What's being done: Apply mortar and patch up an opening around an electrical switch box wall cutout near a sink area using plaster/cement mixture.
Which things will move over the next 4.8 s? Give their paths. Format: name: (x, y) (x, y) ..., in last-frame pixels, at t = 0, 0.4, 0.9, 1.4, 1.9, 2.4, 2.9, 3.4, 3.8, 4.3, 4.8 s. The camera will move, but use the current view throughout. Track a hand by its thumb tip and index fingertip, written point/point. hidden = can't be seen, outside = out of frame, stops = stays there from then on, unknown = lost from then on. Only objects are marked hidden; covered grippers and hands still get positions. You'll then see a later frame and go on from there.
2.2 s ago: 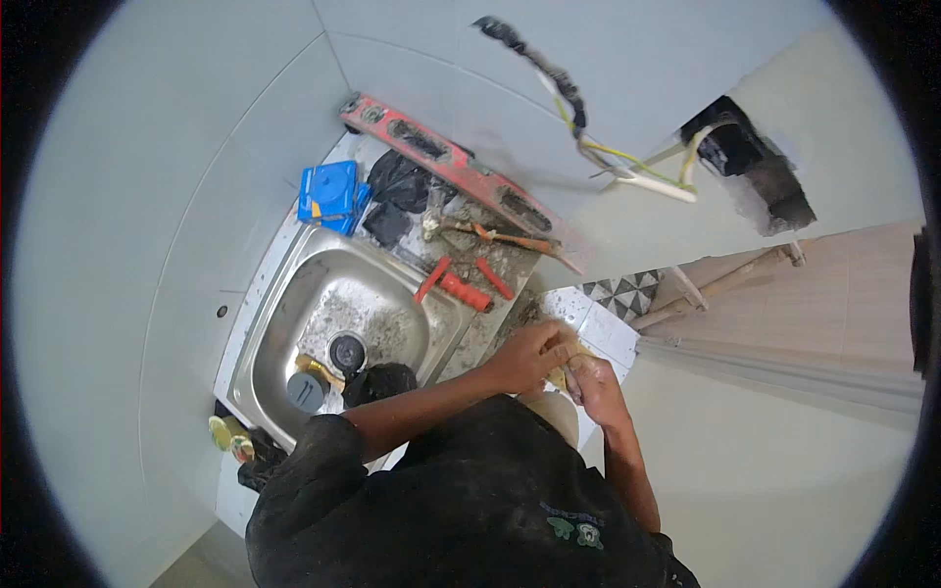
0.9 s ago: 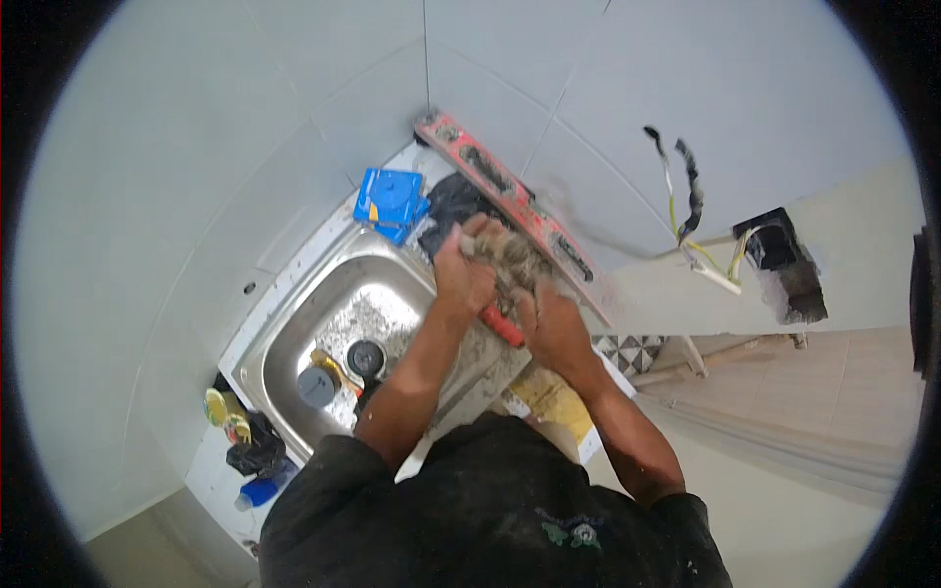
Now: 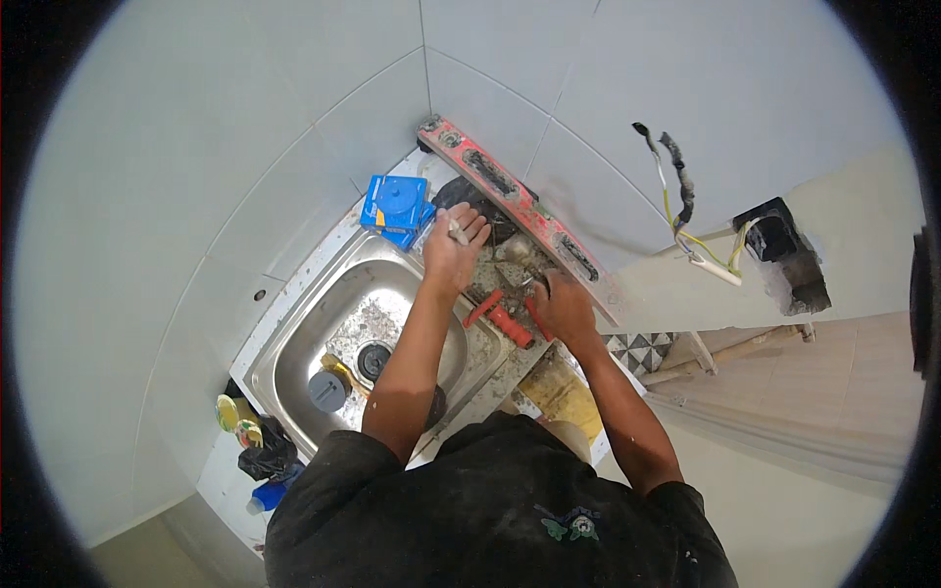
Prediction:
handful of grey mortar chips: (457, 232) (451, 240) (492, 244) (479, 226) (789, 220) (785, 218) (791, 216) (782, 216) (790, 216) hidden hidden
left hand: (441, 210)/(466, 206) (432, 219)/(452, 211) (467, 225)/(493, 218) (491, 220)/(483, 204) (764, 330)/(776, 274) (764, 295)/(780, 233) (753, 331)/(762, 255) (759, 304)/(777, 225) (699, 378)/(724, 345) (471, 231)/(465, 223) (475, 248)/(468, 236)
right hand: (539, 280)/(549, 278) (512, 285)/(519, 278) (523, 254)/(528, 239) (596, 311)/(599, 304) (790, 234)/(800, 226) (788, 233)/(794, 226) (791, 226)/(800, 222) (788, 230)/(792, 232) (799, 232)/(804, 224) (667, 314)/(667, 315) (532, 283)/(535, 270)

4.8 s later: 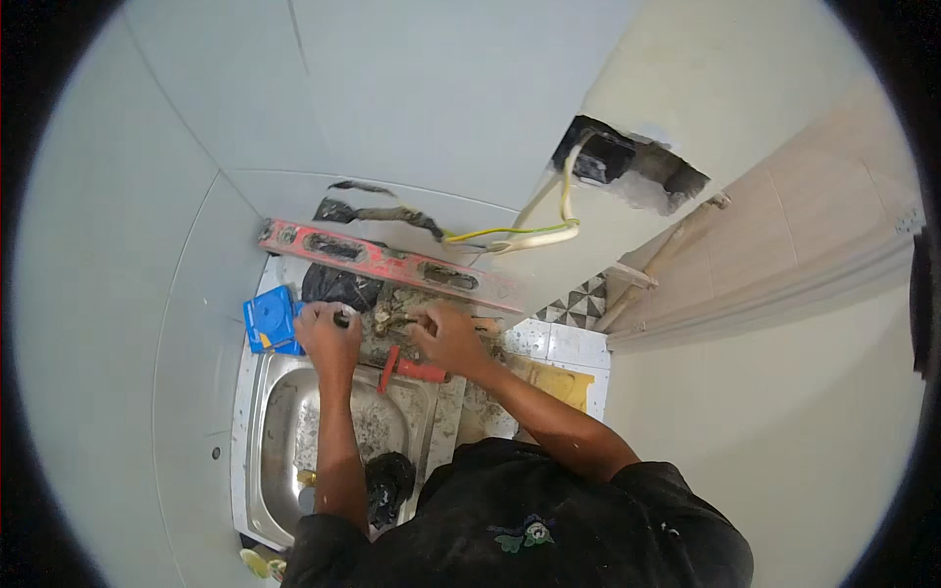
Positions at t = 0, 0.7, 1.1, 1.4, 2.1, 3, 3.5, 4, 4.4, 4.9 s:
red spirit level: (388, 263) (388, 263) (388, 263) (388, 263) (388, 263) (386, 257) (380, 245) (383, 243) (391, 256) (397, 240)
left hand: (356, 319)/(344, 312) (635, 257)/(628, 210) (636, 217)/(606, 139) (632, 215)/(613, 132) (643, 223)/(614, 138) (404, 347)/(390, 337) (397, 320)/(386, 305) (427, 267)/(422, 260) (414, 300)/(409, 299) (371, 281)/(371, 274)
right hand: (415, 325)/(413, 311) (621, 147)/(631, 135) (608, 141)/(616, 131) (621, 143)/(628, 130) (630, 135)/(630, 124) (460, 287)/(458, 279) (467, 272)/(461, 248) (462, 265)/(457, 244) (453, 287)/(451, 267) (457, 264)/(459, 243)

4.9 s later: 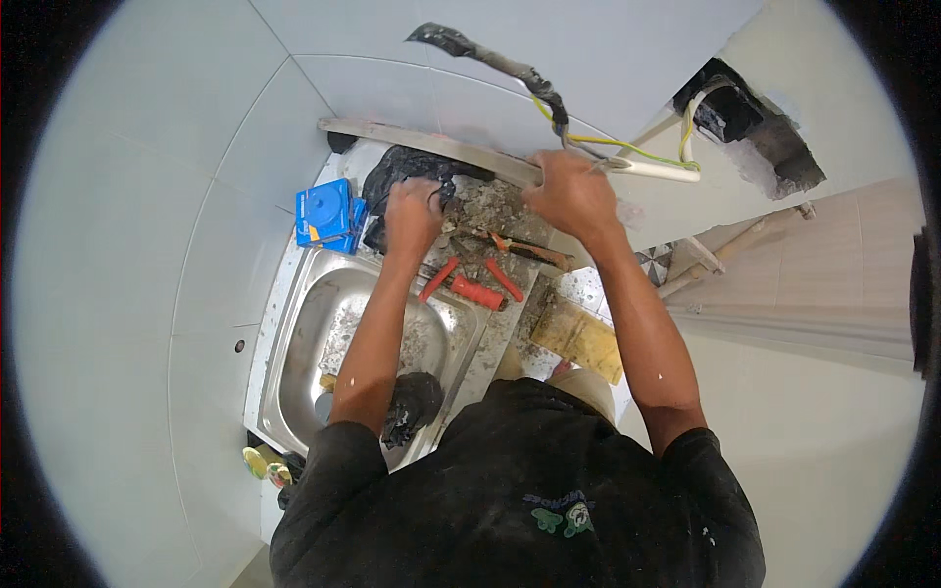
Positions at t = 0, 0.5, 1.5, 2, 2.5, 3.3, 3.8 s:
red spirit level: (473, 154) (476, 159) (459, 176) stops
small pale mortar chip: hidden hidden (492, 219) (680, 244) (743, 92) (740, 86) (741, 82)
left hand: (436, 194)/(437, 186) (459, 173)/(454, 169) (479, 217)/(485, 216) (606, 234)/(611, 221) (750, 222)/(739, 136) (749, 179)/(730, 93) (754, 175)/(729, 92)
right hand: (535, 191)/(541, 170) (536, 198)/(539, 178) (500, 227)/(498, 212) (690, 246)/(685, 237) (756, 114)/(757, 93) (752, 94)/(758, 90) (761, 89)/(770, 99)

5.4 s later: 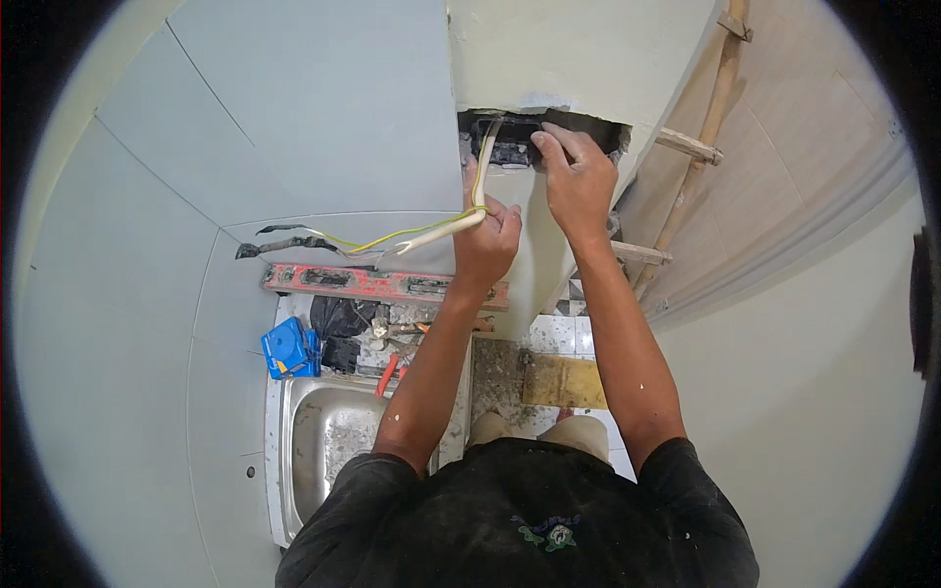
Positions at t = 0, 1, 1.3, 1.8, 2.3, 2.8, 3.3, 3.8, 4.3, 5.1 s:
black electrical box with cable: (507, 143) (508, 148) (512, 155) (509, 155) (510, 151) (498, 141) (485, 142) (508, 130) (506, 138) (495, 141)
left hand: (513, 210)/(469, 163) (498, 181)/(468, 162) (502, 185)/(473, 172) (503, 188)/(477, 175) (492, 183)/(472, 172) (479, 169)/(461, 162) (471, 159)/(466, 164) (481, 129)/(470, 120) (488, 134)/(484, 122) (470, 233)/(446, 218)
right hand: (542, 137)/(548, 126) (530, 169)/(543, 131) (531, 166)/(544, 137) (535, 146)/(550, 156) (535, 142)/(552, 149) (526, 153)/(530, 152) (514, 151)/(523, 159) (517, 147)/(521, 152) (516, 153)/(522, 160) (520, 145)/(524, 133)

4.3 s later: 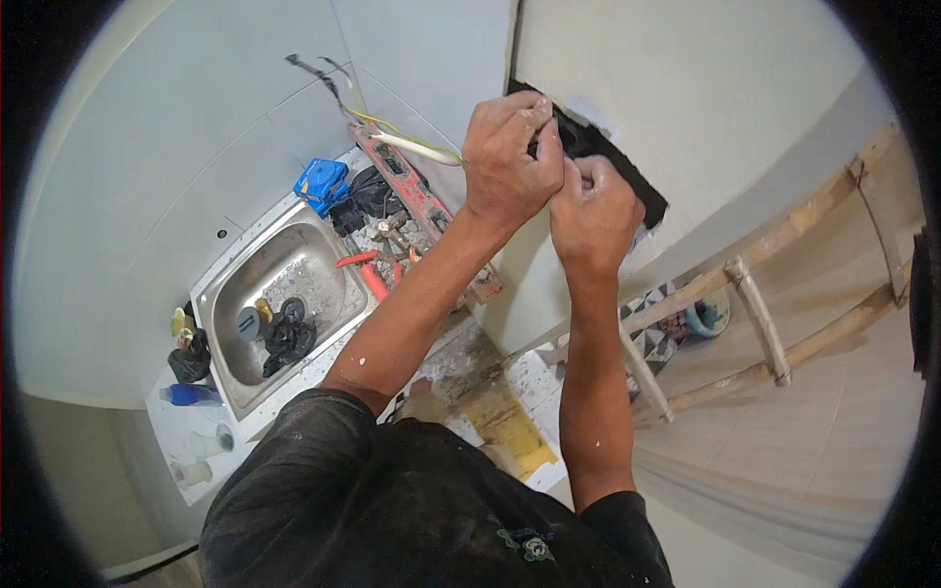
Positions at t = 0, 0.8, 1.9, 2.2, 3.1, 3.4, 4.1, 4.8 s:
left hand: (549, 124)/(551, 110) (491, 205)/(484, 177) (563, 126)/(560, 118) (549, 122)/(549, 119) (470, 203)/(473, 187) (498, 303)/(505, 282) (600, 287)/(578, 237) (558, 282)/(547, 238)
right hand: (568, 163)/(574, 176) (577, 159)/(597, 157) (603, 157)/(597, 176) (598, 160)/(593, 180) (597, 168)/(606, 172) (606, 233)/(609, 236) (609, 457)/(607, 454) (565, 456)/(562, 456)

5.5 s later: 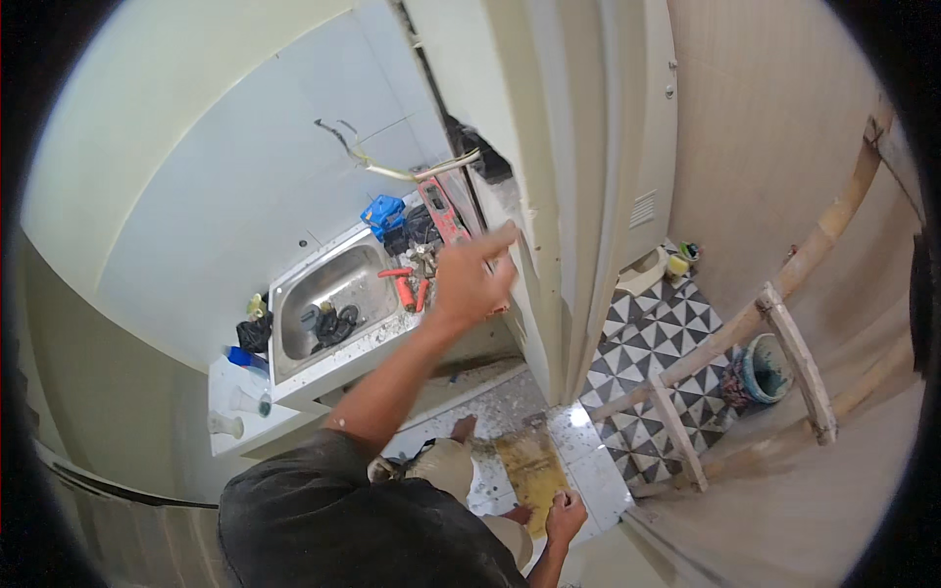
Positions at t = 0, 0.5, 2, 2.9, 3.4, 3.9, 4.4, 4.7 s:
empty black electrical box: (396, 241) (396, 241) (396, 241) (402, 237) (374, 290) (408, 351) (446, 292) (481, 211)
black electrical box with cable: (478, 153) (501, 142) (479, 150) stops
left hand: (500, 262)/(508, 228) (517, 152)/(486, 127) (513, 197)/(473, 162) (353, 313)/(353, 302) (367, 278)/(395, 274) (412, 347)/(436, 341) (429, 294)/(486, 263) (490, 235)/(493, 201)
right hand: (562, 494)/(564, 492) (577, 513)/(581, 510) (528, 478)/(535, 475) (419, 247)/(417, 238) (387, 315)/(395, 301) (431, 399)/(448, 395) (472, 333)/(475, 350) (509, 250)/(536, 248)

